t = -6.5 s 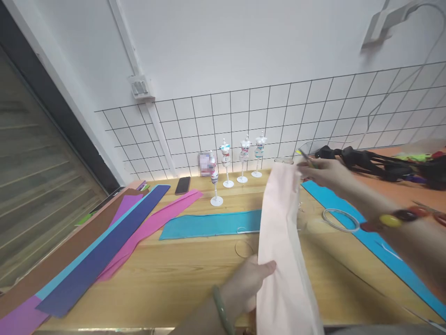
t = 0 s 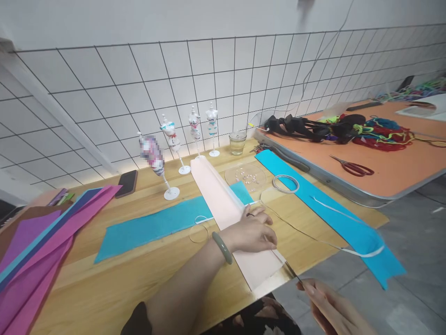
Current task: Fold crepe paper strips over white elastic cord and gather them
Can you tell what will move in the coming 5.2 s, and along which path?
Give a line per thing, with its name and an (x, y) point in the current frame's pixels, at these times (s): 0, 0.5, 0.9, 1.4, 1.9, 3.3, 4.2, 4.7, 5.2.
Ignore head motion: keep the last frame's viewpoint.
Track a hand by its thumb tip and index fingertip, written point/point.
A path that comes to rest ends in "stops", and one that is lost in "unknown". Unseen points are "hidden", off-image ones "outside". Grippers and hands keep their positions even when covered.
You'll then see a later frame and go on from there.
small thread snips: hidden hidden hidden (294, 274) (294, 271) (285, 264) (279, 258) (279, 256) (276, 253)
left hand: (277, 249)/(274, 249) (280, 255)/(275, 252) (283, 253)/(276, 252) (281, 243)/(286, 247) (281, 242)/(287, 244) (282, 242)/(287, 244) (281, 241)/(286, 242) (280, 240)/(286, 242) (262, 223)/(262, 228)

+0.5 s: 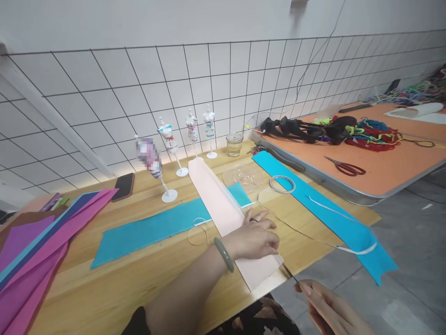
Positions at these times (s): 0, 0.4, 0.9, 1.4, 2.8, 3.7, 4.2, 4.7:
small thread snips: hidden hidden (292, 274) (292, 271) (283, 264) (277, 258) (277, 256) (274, 254)
left hand: (278, 255)/(273, 253) (281, 253)/(274, 253) (278, 243)/(283, 247) (279, 242)/(284, 245) (280, 243)/(285, 244) (279, 241)/(284, 242) (278, 241)/(284, 242) (260, 224)/(260, 229)

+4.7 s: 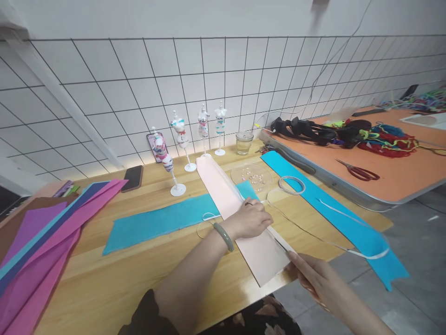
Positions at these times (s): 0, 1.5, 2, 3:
small thread snips: (286, 251) (300, 261) (282, 241) (279, 237)
right hand: (286, 250)/(301, 278) (298, 255)/(302, 286) (281, 238)/(296, 275) (279, 235)/(295, 267)

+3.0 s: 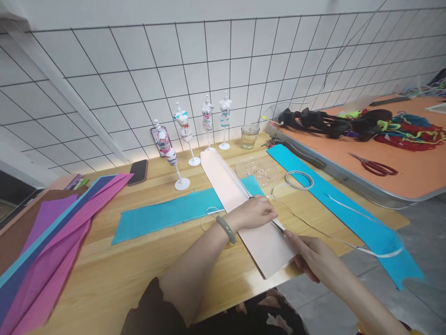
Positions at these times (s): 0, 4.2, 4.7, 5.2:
pale pink crepe paper strip: (240, 203) (154, 270) stops
small thread snips: (284, 233) (243, 174) (247, 174) (240, 186)
teal crepe paper strip: (190, 207) (206, 201) (208, 196) (204, 196)
left hand: (278, 216)/(272, 221) (123, 210)/(124, 214) (133, 199)/(134, 200) (159, 214)/(164, 216)
right hand: (284, 231)/(300, 263) (241, 178)/(245, 180) (245, 178)/(245, 178) unknown

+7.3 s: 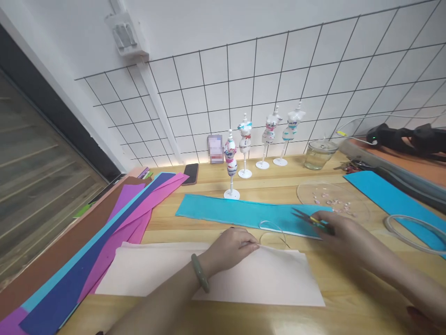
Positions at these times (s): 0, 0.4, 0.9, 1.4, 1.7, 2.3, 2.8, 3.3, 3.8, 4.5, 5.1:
pale pink crepe paper strip: (216, 277) (216, 278) (214, 280) (213, 281) (213, 282) (211, 280) (208, 280) (207, 279) (205, 278) stops
small thread snips: (311, 220) (310, 261) (274, 251) (274, 250) (265, 249) (263, 249) (264, 250) (259, 249) (258, 248) (251, 250) (253, 249)
left hand: (260, 246)/(262, 251) (257, 242)/(261, 248) (254, 244)/(258, 250) (255, 244)/(259, 248) (255, 243)/(259, 248) (254, 244)/(261, 237) (250, 246)/(258, 235) (246, 247)/(255, 235) (243, 245)/(251, 229) (240, 246)/(249, 230) (238, 247)/(248, 231)
right hand: (313, 229)/(311, 229) (318, 264)/(315, 266) (279, 251)/(289, 258) (279, 250)/(292, 259) (269, 248)/(282, 254) (268, 250)/(280, 254) (268, 250)/(280, 253) (263, 251)/(276, 253) (262, 249)/(276, 252) (254, 250)/(266, 252) (256, 250)/(268, 253)

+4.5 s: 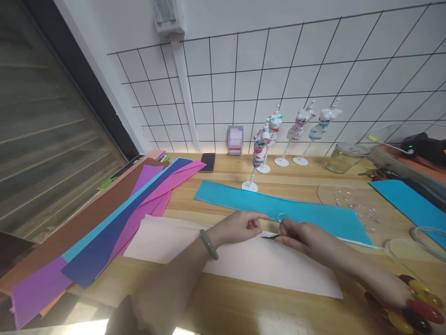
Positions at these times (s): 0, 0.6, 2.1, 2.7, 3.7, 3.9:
small thread snips: (273, 237) (275, 237) (267, 237) (262, 238) (256, 236) (257, 236)
left hand: (263, 232)/(272, 220) (262, 233)/(270, 220) (256, 231)/(267, 219) (250, 230)/(261, 219) (248, 230)/(259, 217) (241, 231)/(254, 217)
right hand: (278, 237)/(288, 242) (280, 238)/(290, 243) (272, 238)/(269, 229) (268, 238)/(263, 226) (260, 236)/(257, 226) (260, 235)/(258, 228)

